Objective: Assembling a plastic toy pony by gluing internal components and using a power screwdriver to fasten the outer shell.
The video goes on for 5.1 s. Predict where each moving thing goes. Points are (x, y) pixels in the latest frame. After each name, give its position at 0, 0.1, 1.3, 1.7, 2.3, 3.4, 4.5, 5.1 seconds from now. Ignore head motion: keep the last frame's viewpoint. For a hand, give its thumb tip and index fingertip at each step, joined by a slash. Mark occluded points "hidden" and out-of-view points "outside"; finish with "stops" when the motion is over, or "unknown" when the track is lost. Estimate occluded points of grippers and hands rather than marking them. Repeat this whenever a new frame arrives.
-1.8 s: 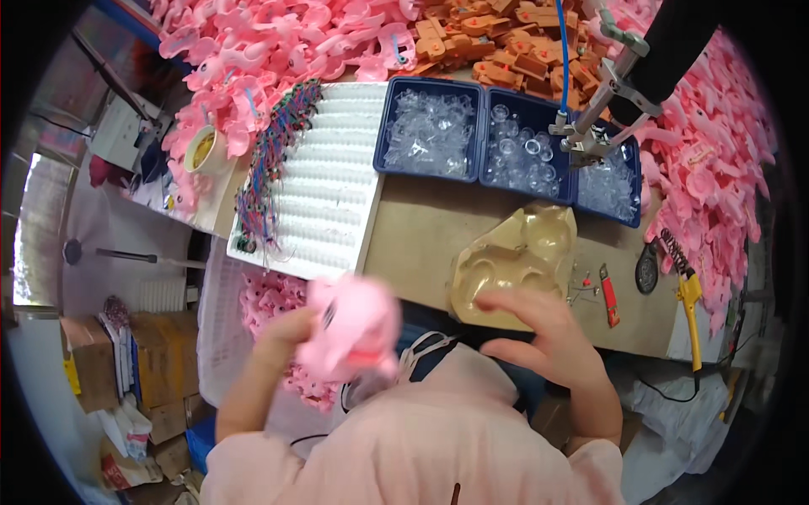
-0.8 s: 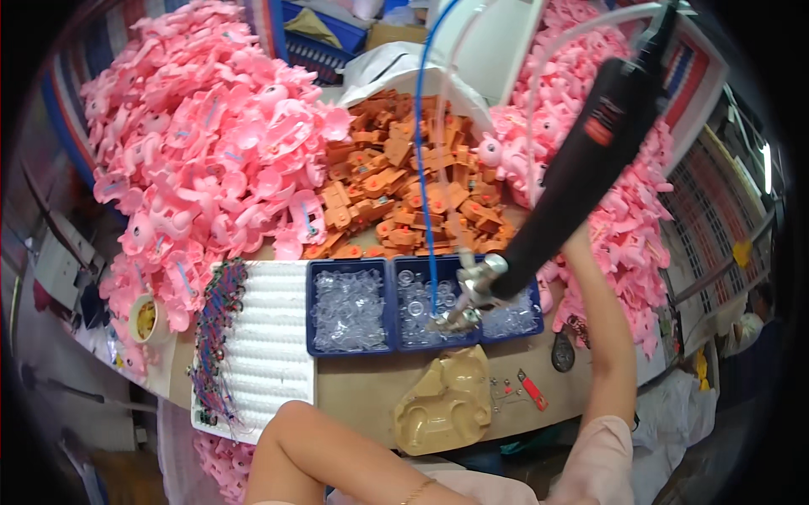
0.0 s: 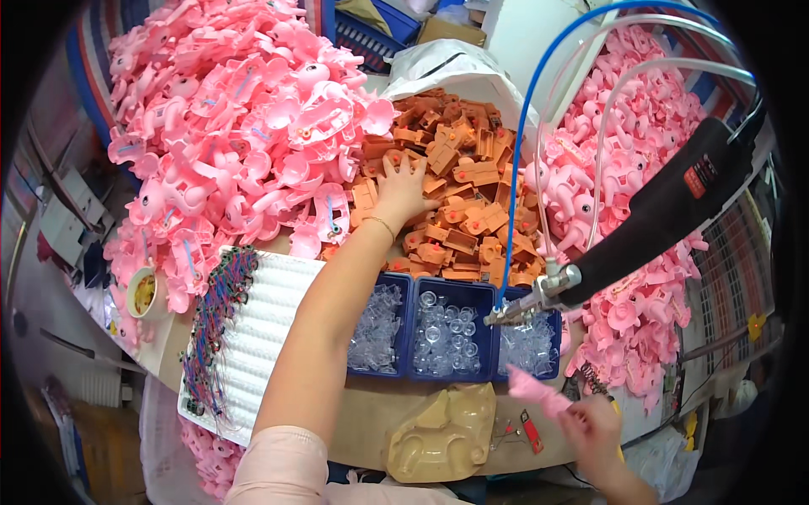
pink pony shell half: (538, 391) (509, 410) (446, 429) stops
orange plastic gearbox: hidden (407, 166) (396, 427) (424, 461) (429, 451) (460, 494) (450, 449) (454, 438)
left hand: (429, 201)/(419, 158) (427, 208)/(427, 172) (395, 435)/(396, 405) (405, 456)/(408, 433) (419, 463)/(414, 431) (430, 503)/(448, 488) (431, 469)/(440, 438) (229, 396)/(225, 395)
right hand: (563, 417)/(573, 412) (535, 434)/(546, 428) (436, 471)/(440, 422) (451, 466)/(451, 421) (459, 452)/(462, 445) (472, 493)/(480, 469) (459, 479)/(482, 421) (495, 428)/(507, 399)

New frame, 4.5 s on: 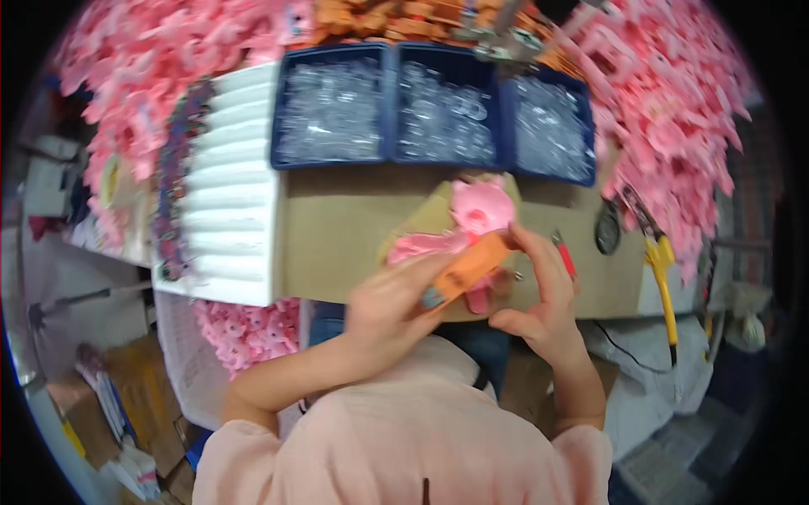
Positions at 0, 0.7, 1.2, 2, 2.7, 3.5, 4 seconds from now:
orange plastic gearbox: (465, 270) (472, 255) stops
wire harness with speaker and LEDs: hidden hidden (167, 259) (152, 243) (408, 243) (368, 249) (398, 250)
left hand: (443, 307)/(452, 255) (192, 237)/(190, 238) (151, 255)/(155, 254) (133, 225)/(138, 206) (384, 281)/(371, 246) (372, 276)/(373, 269) (410, 285)/(418, 273)
right hand: (480, 323)/(510, 232) (527, 254)/(542, 216) (556, 265)/(556, 241) (507, 292)/(504, 283) (484, 322)/(482, 301) (545, 303)/(546, 297) (666, 265)/(679, 244)

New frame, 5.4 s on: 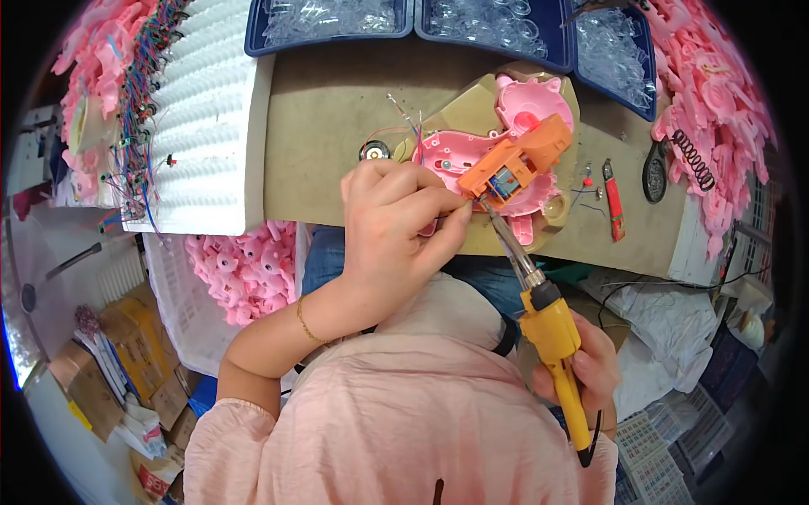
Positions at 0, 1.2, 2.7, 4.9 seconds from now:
yellow soldering iron: (550, 328) (593, 322) (585, 310) (576, 319)
left hand: (458, 213)/(454, 210) (453, 222)/(459, 210) (454, 213)/(457, 190) unknown
right hand: (550, 368)/(552, 312) (557, 385)/(618, 342) (555, 382)/(618, 336) (573, 378)/(593, 317)

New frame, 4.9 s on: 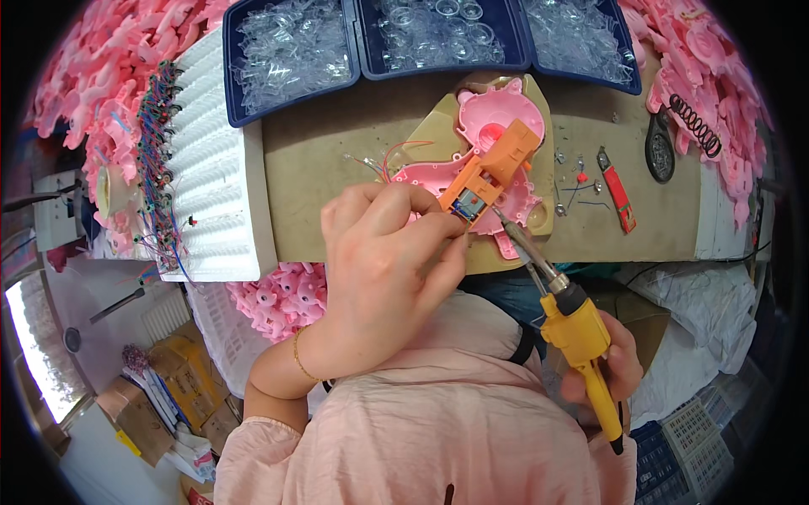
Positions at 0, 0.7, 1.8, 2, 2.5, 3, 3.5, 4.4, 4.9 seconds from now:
orange plastic gearbox: (489, 174) (489, 174) (461, 171) (464, 173) (464, 173) (464, 173) (464, 173) (519, 220) (455, 243)
wire harness with speaker and LEDs: hidden (390, 201) (395, 166) (393, 164) (388, 164) (408, 176) (426, 188) (431, 162) (397, 180)
yellow soldering iron: (576, 328) (640, 304) (602, 309) (592, 307) (568, 317) (699, 272) (725, 190) stops
right hand: (582, 388)/(599, 324) (624, 368)/(661, 309) (586, 385)/(637, 323) (573, 361)/(627, 311) (547, 361)/(575, 314) (684, 316)/(709, 283) (705, 217)/(707, 202) (570, 206)/(578, 193) (430, 234)/(420, 208)

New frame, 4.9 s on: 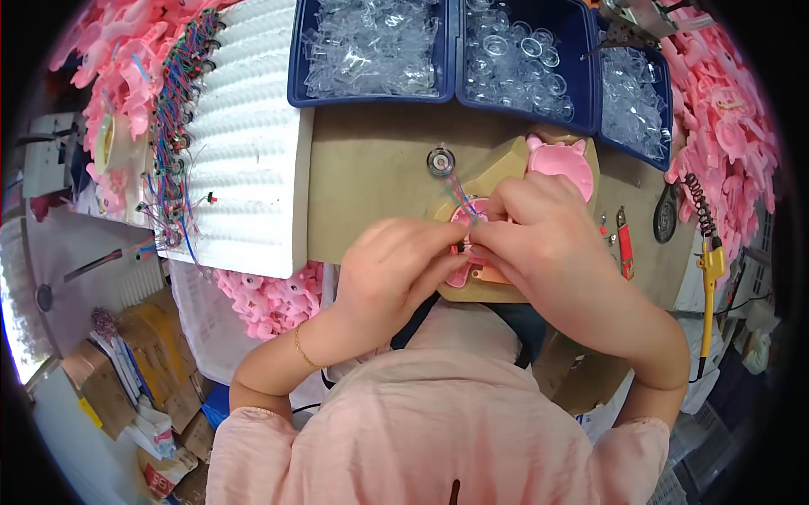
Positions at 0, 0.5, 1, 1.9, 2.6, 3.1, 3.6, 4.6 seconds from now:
orange plastic gearbox: (496, 270) (496, 270) (496, 270) (496, 270) (494, 295) stops
wire harness with speaker and LEDs: (461, 206) (458, 193) (467, 200) (461, 202) (474, 199) (483, 201) (525, 223) (522, 203)
left hand: (455, 264)/(462, 231) (432, 261)/(453, 233) (428, 276)/(454, 241) (410, 240)/(416, 214) (490, 208)/(483, 194) (507, 191)/(511, 192) (506, 223)/(526, 189) (511, 209)/(513, 194)
right hand: (484, 263)/(480, 237) (483, 252)/(484, 243) (489, 244)/(486, 223) (555, 246)/(561, 214) (537, 302)/(544, 288) (558, 247)/(564, 233) (578, 276)/(580, 265) (523, 233)/(521, 222)

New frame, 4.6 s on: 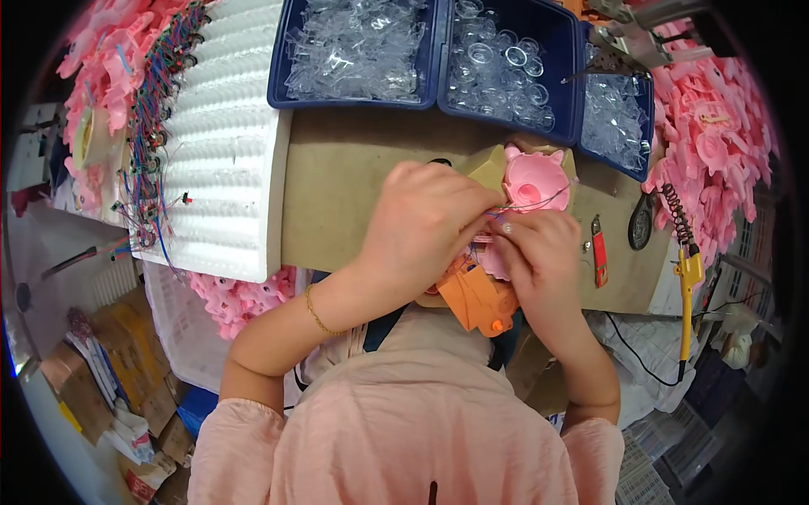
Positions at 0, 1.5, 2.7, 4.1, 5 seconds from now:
orange plastic gearbox: (477, 297) (487, 255) (502, 246) (494, 246) (494, 246)
wire harness with speaker and LEDs: (499, 211) (453, 188) (453, 188) (483, 195) (502, 212)
left hand: (488, 216)/(491, 202) (416, 269)/(429, 252) (477, 276)/(506, 243) (481, 206)/(480, 201) (473, 231)/(476, 212)
right hand: (499, 240)/(498, 229) (509, 285)/(503, 226) (523, 280)/(542, 241) (537, 186)/(539, 170) (527, 206)/(523, 186)

